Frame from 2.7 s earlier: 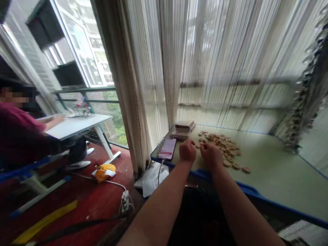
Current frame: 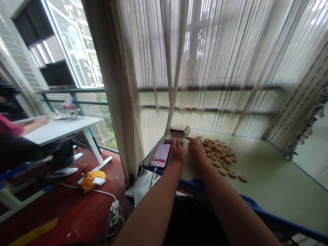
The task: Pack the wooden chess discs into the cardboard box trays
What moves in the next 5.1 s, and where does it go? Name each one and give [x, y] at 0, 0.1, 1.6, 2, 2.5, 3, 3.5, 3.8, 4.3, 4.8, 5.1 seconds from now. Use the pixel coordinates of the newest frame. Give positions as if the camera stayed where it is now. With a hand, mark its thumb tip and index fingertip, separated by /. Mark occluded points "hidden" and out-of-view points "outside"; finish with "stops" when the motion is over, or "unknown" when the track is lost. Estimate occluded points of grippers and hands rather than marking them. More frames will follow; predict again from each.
shallow white cardboard box tray: [176, 137] [176, 137] hidden [181, 136] [194, 138] [228, 179] [228, 186] [231, 186] [225, 191] [225, 185] [225, 182]
right hand: [191, 142]/[186, 137] [189, 143]/[184, 137] [184, 140]/[187, 137] [186, 140]/[186, 140] [207, 145]/[207, 143] [254, 192]/[252, 188] [262, 185]/[255, 182] [244, 180]/[233, 167] [236, 181]/[223, 169] [226, 165]/[216, 157] [230, 157]/[225, 152]

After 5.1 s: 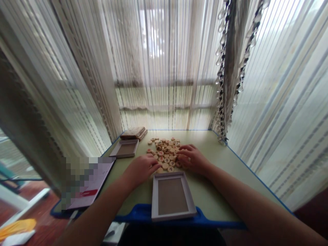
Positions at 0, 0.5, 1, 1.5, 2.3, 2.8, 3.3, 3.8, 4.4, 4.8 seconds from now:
left hand: [161, 164]/[160, 167] [169, 151]/[168, 152] [172, 144]/[172, 146] [176, 159]/[177, 160] [174, 158]/[174, 159] [172, 154]/[174, 156] [176, 157]/[174, 159] [176, 159]/[174, 160] [173, 161]/[172, 146] [174, 165]/[168, 143]
right hand: [179, 159]/[175, 154] [183, 157]/[181, 155] [184, 154]/[184, 155] [181, 161]/[180, 162] [181, 160]/[181, 158] [181, 158]/[182, 158] [180, 155]/[177, 153] [181, 157]/[182, 157] [178, 167]/[175, 152] [176, 165]/[175, 148]

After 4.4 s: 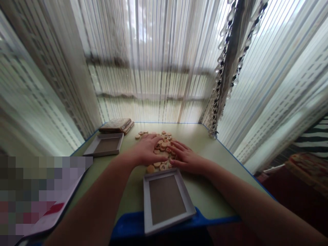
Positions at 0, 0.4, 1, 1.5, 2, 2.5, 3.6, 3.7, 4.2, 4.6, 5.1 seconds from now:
left hand: [165, 157]/[164, 140] [166, 162]/[158, 137] [164, 152]/[159, 135] [162, 147]/[156, 139] [154, 143]/[155, 142] [156, 144]/[155, 145] [156, 156]/[155, 157] [155, 154]/[153, 156] [152, 163]/[150, 161] [151, 164]/[151, 161] [154, 158]/[154, 159]
right hand: [171, 163]/[167, 146] [169, 161]/[167, 143] [165, 151]/[163, 140] [168, 147]/[165, 141] [176, 141]/[175, 142] [174, 145]/[170, 141] [161, 160]/[161, 160] [161, 160]/[161, 159] [163, 161]/[163, 158] [164, 156]/[164, 156] [163, 162]/[160, 157]

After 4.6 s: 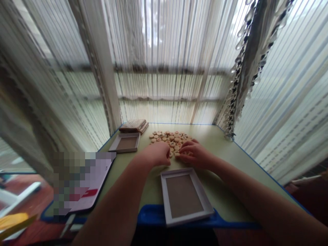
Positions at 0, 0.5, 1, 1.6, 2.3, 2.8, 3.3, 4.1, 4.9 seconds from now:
wooden chess disc with red character: hidden hidden [171, 159] [173, 165] [173, 166] [173, 162] stops
left hand: [168, 162]/[168, 160] [171, 157]/[171, 158] [170, 155]/[171, 155] [169, 164]/[171, 160] [172, 164]/[169, 163] [172, 161]/[170, 160] [172, 161]/[169, 159] [165, 150]/[164, 150] [169, 153]/[165, 156]
right hand: [180, 156]/[180, 155] [180, 162]/[177, 156] [179, 163]/[180, 161] [180, 162]/[181, 160] [181, 160]/[179, 156] [181, 160]/[178, 154] [180, 162]/[179, 158] [183, 153]/[181, 150] [182, 156]/[178, 152]

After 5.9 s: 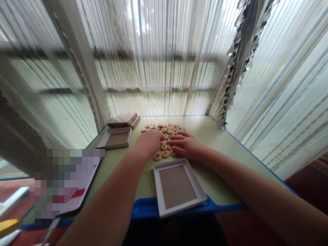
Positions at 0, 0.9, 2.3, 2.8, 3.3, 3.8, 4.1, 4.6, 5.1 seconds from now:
left hand: [161, 141]/[163, 142] [167, 143]/[165, 144] [149, 151]/[149, 148] [154, 152]/[157, 150] [157, 152]/[158, 150] [159, 151]/[158, 150] [158, 148]/[159, 147] [154, 145]/[154, 145] [157, 138]/[159, 138]
right hand: [173, 148]/[167, 144] [172, 150]/[167, 145] [173, 143]/[169, 142] [174, 144]/[170, 145] [189, 128]/[182, 124] [190, 129]/[184, 127] [185, 135]/[179, 133] [168, 144]/[163, 136] [172, 143]/[168, 141]

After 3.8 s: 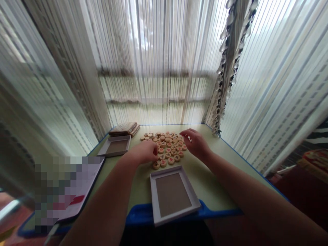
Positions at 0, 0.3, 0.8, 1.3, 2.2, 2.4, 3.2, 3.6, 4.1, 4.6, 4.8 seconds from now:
left hand: [156, 159]/[156, 158] [156, 155]/[156, 154] [151, 152]/[152, 153] [155, 146]/[157, 146] [158, 147]/[158, 143] [150, 153]/[150, 150] [151, 152]/[151, 151] [150, 152]/[150, 151] [148, 149]/[149, 150] [143, 150]/[141, 148] [142, 156]/[139, 153]
right hand: [186, 137]/[180, 136] [181, 143]/[176, 141] [165, 152]/[161, 144] [169, 151]/[165, 149] [170, 151]/[166, 147] [170, 152]/[166, 148] [177, 144]/[171, 143] [181, 139]/[176, 138] [179, 141]/[175, 141] [176, 144]/[173, 145] [177, 144]/[173, 145]

